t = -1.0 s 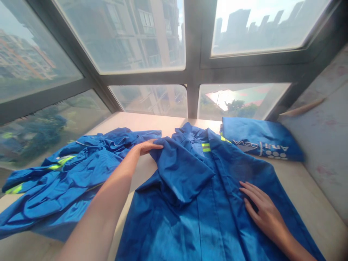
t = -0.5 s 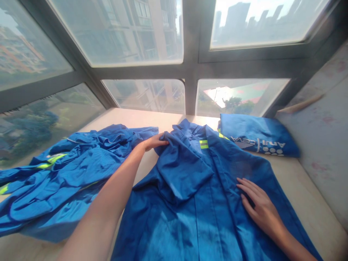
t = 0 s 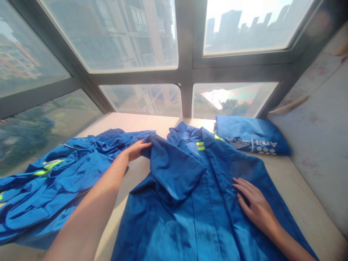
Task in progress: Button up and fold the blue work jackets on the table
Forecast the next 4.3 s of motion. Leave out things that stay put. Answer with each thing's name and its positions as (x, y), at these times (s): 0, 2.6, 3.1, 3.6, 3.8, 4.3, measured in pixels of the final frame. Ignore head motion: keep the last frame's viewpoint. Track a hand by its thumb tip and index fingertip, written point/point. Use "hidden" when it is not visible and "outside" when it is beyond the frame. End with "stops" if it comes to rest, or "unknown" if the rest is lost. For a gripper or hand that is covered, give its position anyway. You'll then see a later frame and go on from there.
blue work jacket with yellow chest stripes: (204, 194) hidden (204, 214) (204, 213) (203, 212) (200, 205)
right hand: (239, 195)/(232, 186) (241, 197)/(235, 188) (241, 197)/(235, 187) (240, 196)/(234, 188) (238, 189)/(233, 183) (178, 154)/(178, 149)

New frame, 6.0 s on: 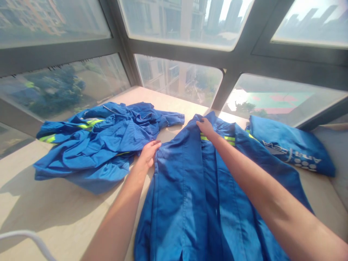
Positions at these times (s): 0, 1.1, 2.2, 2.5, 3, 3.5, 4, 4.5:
blue work jacket with yellow chest stripes: (215, 192) (226, 197) (225, 198) (224, 199) (223, 200) (218, 189) (214, 183) (211, 178)
left hand: (166, 142)/(162, 140) (161, 205)/(157, 191) (140, 254)/(139, 229) (145, 242)/(141, 222) (140, 233)/(143, 213) (168, 136)/(168, 132) (174, 129)/(173, 131) (192, 143)/(190, 133)
right hand: (198, 122)/(201, 118) (205, 200)/(202, 182) outside outside (191, 235)/(185, 215) (159, 235)/(160, 208) (161, 230)/(163, 203) (161, 232)/(163, 209)

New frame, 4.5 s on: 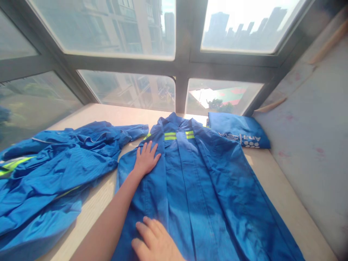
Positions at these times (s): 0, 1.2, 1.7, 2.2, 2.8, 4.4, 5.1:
blue work jacket with yellow chest stripes: (184, 184) (187, 191) (187, 191) (185, 182) stops
left hand: (159, 154)/(157, 144) (153, 189)/(151, 173) (159, 158)/(158, 155) (172, 122)/(171, 123) (168, 121)/(167, 120) (164, 121)/(166, 122) (166, 119)/(167, 122)
right hand: outside/(130, 245) (218, 193)/(215, 177) (214, 159)/(213, 162) (182, 122)/(179, 118) (183, 121)/(183, 116) unknown

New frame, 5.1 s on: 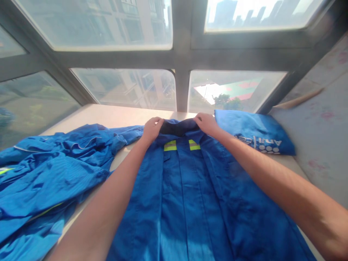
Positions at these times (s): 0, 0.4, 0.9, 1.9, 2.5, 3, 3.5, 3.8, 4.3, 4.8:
left hand: (163, 120)/(165, 124) (166, 120)/(166, 120) (161, 126)/(161, 128) (167, 127)/(163, 125) (161, 126)/(161, 123) (166, 124)/(166, 124) (166, 124)/(163, 128) (165, 128)/(165, 129) (165, 127)/(166, 126) (163, 117)/(163, 117)
right hand: (195, 119)/(195, 124) (197, 120)/(197, 116) (200, 123)/(199, 120) (200, 122)/(199, 118) (201, 122)/(201, 119) (200, 121)/(200, 118) (198, 118)/(198, 121) (191, 127)/(191, 125) (197, 118)/(193, 116) (195, 117)/(196, 115)

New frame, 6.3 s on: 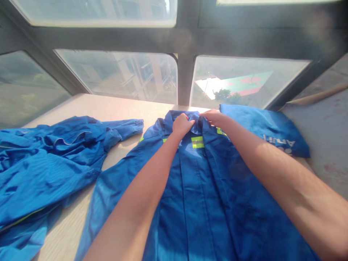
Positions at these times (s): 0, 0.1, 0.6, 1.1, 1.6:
left hand: (194, 121)/(189, 121) (192, 122)/(189, 123) (195, 122)/(192, 125) (203, 120)/(199, 117) (199, 114)/(196, 111)
right hand: (198, 116)/(200, 118) (197, 119)/(198, 119) (204, 118)/(201, 116) (209, 122)/(203, 116) (206, 119)/(206, 116)

